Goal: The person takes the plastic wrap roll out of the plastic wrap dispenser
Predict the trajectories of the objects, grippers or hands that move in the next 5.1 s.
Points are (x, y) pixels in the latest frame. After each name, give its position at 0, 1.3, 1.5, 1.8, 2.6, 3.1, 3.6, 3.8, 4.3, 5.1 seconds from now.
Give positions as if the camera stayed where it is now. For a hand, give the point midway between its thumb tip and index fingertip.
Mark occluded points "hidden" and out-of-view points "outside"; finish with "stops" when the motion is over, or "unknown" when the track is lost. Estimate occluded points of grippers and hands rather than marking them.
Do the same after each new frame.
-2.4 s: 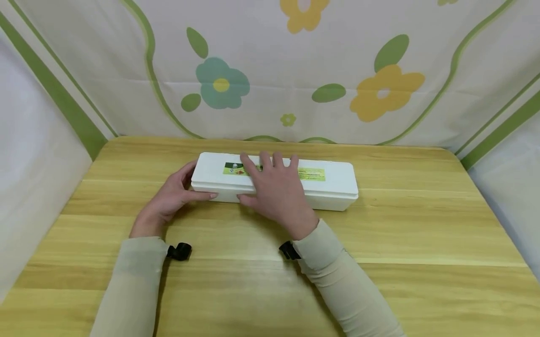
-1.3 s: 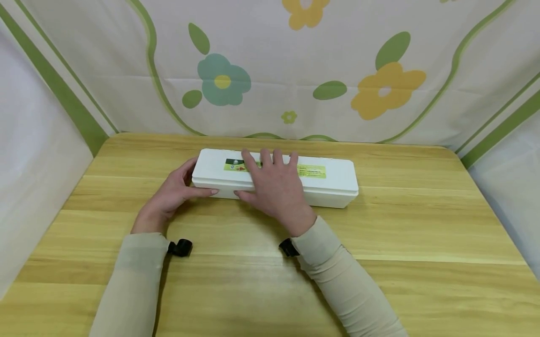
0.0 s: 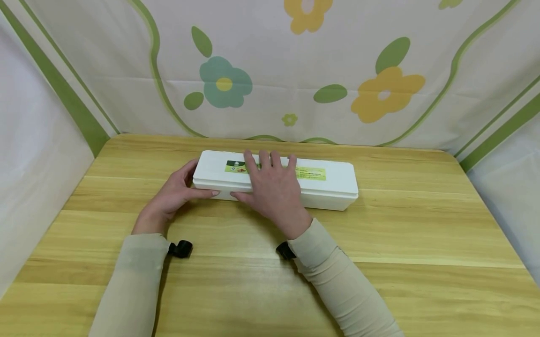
right hand: (239, 174) (239, 174) (241, 175) (242, 174) (234, 174) (235, 174) (235, 173) (234, 173) (231, 170) (229, 167)

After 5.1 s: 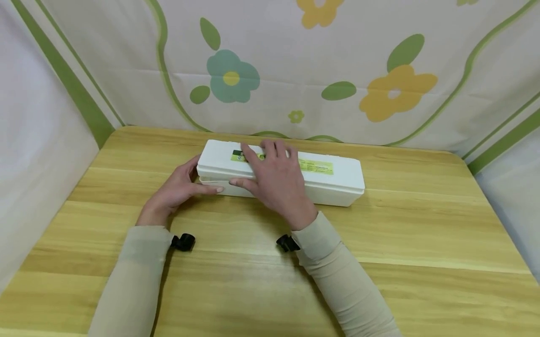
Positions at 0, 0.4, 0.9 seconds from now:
right hand: (235, 164) (236, 167) (263, 170)

